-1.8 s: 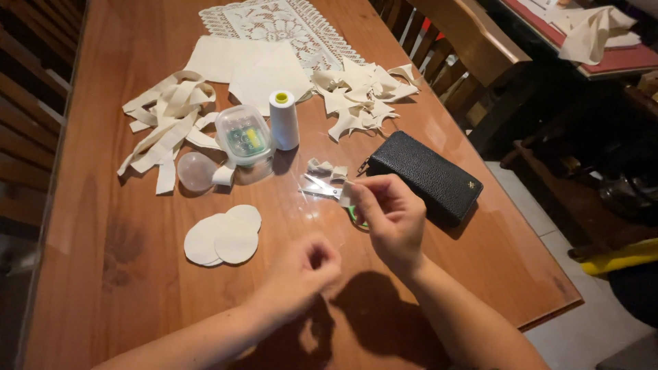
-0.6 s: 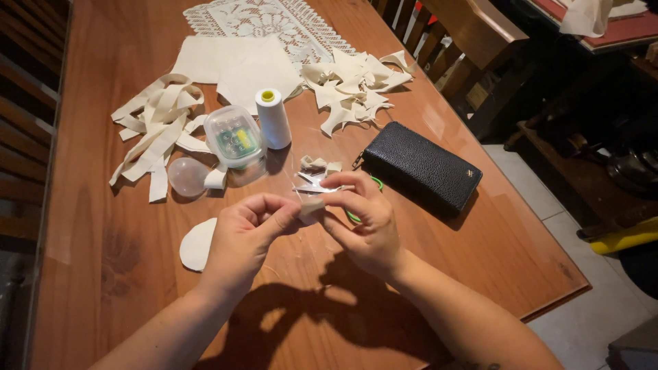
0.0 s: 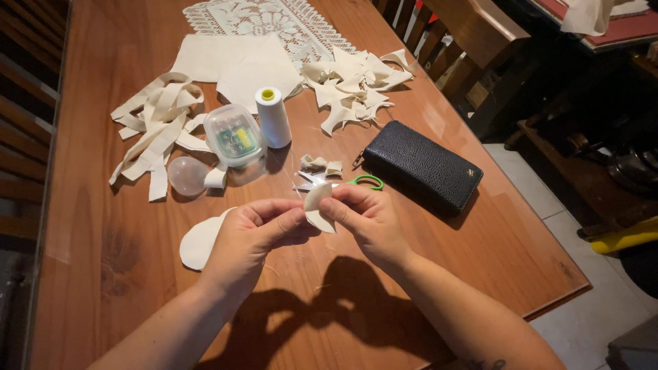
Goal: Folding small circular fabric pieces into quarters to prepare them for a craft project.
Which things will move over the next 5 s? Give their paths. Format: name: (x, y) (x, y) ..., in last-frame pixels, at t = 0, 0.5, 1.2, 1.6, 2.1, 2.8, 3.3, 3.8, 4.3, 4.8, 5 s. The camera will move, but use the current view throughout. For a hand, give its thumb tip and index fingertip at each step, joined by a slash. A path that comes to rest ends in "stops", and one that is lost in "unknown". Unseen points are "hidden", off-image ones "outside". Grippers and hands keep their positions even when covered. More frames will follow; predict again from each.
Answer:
small cream fabric circle: (319, 207) (315, 209) (315, 209) (320, 199) (317, 204) (319, 209) (314, 224) (316, 229) (318, 237) (320, 241) (319, 242)
left hand: (303, 210)/(311, 204) (309, 222)/(311, 207) (304, 219)/(308, 211) (293, 210)/(314, 180) (298, 212)/(307, 207) (302, 218)/(307, 208) (305, 220)/(311, 215) (308, 234)/(310, 228) (312, 239)/(313, 233) (311, 242)/(317, 234) (315, 244)/(318, 234)
right hand: (322, 200)/(318, 202) (315, 202)/(313, 209) (320, 198)/(319, 198) (334, 189)/(335, 188) (333, 209)/(318, 189) (329, 211)/(324, 206) (321, 224)/(319, 219) (326, 236)/(341, 213) (321, 238)/(325, 225) stops

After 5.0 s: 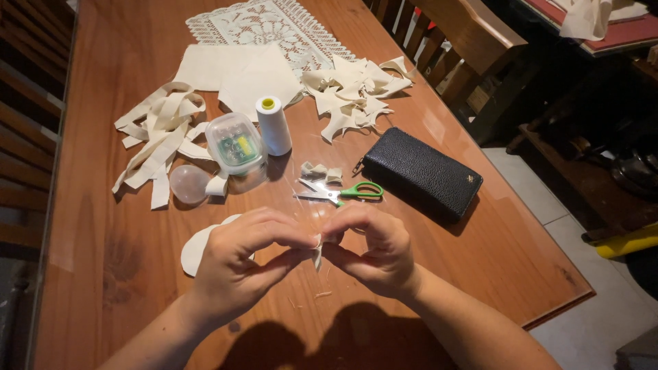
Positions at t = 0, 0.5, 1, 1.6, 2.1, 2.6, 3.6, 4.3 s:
left hand: (313, 252)/(317, 242) (309, 258)/(305, 243) (304, 251)/(302, 252) (316, 263)/(305, 247) (311, 255)/(296, 233) (306, 253)/(301, 251) (306, 250)/(302, 246) (293, 247)/(279, 240)
right hand: (322, 247)/(325, 233) (314, 255)/(316, 235) (317, 251)/(325, 246) (323, 254)/(324, 249) (326, 250)/(328, 240) (333, 243)/(334, 235) (325, 249)/(322, 239) (324, 251)/(328, 246)

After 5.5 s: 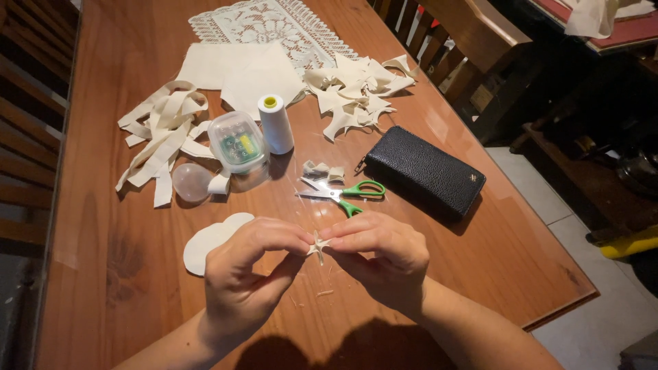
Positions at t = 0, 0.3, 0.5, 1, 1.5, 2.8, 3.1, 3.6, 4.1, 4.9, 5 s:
small cream fabric circle: (319, 247) (317, 248) (319, 249) (319, 250) (319, 249) (325, 242) (314, 237) (307, 240) (308, 243) (305, 235) (304, 238)
left hand: (304, 247)/(306, 250) (310, 250)/(310, 252) (310, 251)/(314, 250) (310, 253)/(314, 249) (320, 260)/(319, 248) (319, 261)/(319, 245) (308, 243)/(301, 232) (311, 245)/(316, 245) (313, 246)/(314, 256) (311, 241)/(314, 238) (313, 246)/(314, 239)
right hand: (326, 248)/(333, 250) (325, 247)/(333, 246) (323, 247)/(332, 241) (321, 249)/(327, 240) (325, 249)/(332, 230) (323, 246)/(329, 231) (319, 240)/(314, 233) (325, 245)/(317, 239) (320, 249)/(316, 249) (319, 233)/(315, 230) (322, 239)/(315, 229)

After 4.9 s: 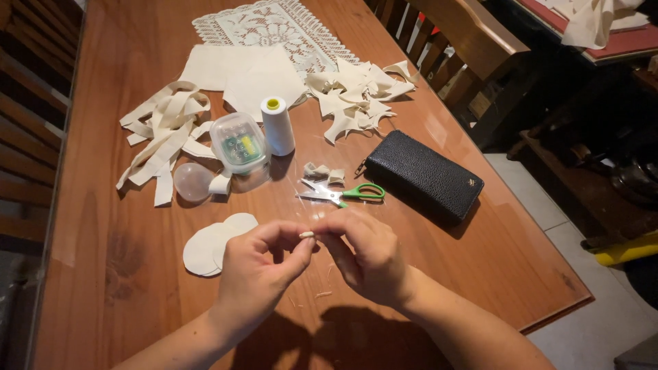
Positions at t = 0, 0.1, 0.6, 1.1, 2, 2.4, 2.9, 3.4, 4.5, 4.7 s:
small cream fabric circle: (306, 235) (305, 238) (307, 240) hidden hidden hidden hidden hidden (345, 176) (349, 179)
left hand: (312, 242)/(315, 239) (314, 246)/(315, 240) (304, 243)/(309, 244) (298, 233)/(306, 219) (271, 191)/(322, 214) (337, 224)/(371, 224) (347, 200)/(373, 187) (367, 214)/(391, 192) (334, 191)/(346, 152) (347, 176)/(346, 160)
right hand: (321, 234)/(317, 230) (324, 240)/(317, 230) (318, 244)/(310, 234) (313, 249)/(304, 238) (364, 224)/(368, 220) (413, 222)/(396, 171) (401, 230)/(385, 164) (422, 188)/(425, 137) (355, 179)/(352, 182) (357, 179)/(355, 182)

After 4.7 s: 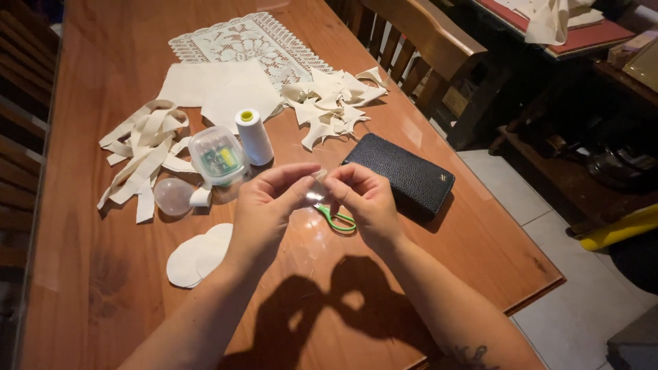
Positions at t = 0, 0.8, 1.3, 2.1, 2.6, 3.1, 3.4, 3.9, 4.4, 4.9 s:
small cream fabric circle: (320, 181) (317, 182) (319, 181) (312, 181) (313, 181) (312, 189) (314, 202) (314, 197) (314, 193) (312, 186)
left hand: (316, 178)/(316, 163) (319, 183)/(310, 170) (315, 181)/(312, 167) (316, 190)/(307, 187) (318, 188)/(312, 178) (313, 197)/(312, 180) (312, 205)/(315, 202) (315, 219)/(316, 212) (309, 194)/(310, 191) (309, 190)/(313, 186)
right hand: (328, 181)/(327, 183) (322, 185)/(323, 178) (324, 185)/(326, 174) (318, 190)/(320, 177) (320, 191)/(324, 181) (319, 195)/(318, 187) (319, 206)/(317, 207) (317, 219)/(317, 222) (315, 199)/(313, 200) (314, 198)/(312, 195)

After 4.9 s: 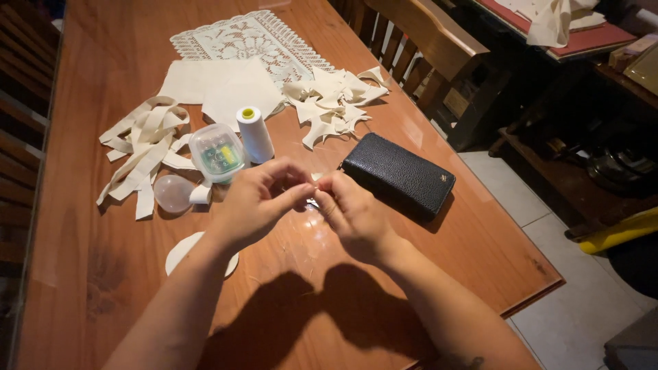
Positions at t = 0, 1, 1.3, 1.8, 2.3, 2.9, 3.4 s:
small cream fabric circle: (315, 184) (324, 185) (325, 188) (317, 179) (317, 191) (306, 183) (298, 176)
left hand: (311, 189)/(315, 184) (327, 191)/(325, 189) (326, 202)/(343, 202) (314, 187)/(315, 185) (318, 188)/(320, 191) (317, 197)/(320, 193) (297, 187)/(294, 184)
right hand: (316, 196)/(313, 193) (334, 185)/(329, 201) (330, 185)/(328, 205) (339, 172)/(329, 183) (323, 196)/(320, 188) (325, 181)/(324, 199) (347, 156)/(348, 188)

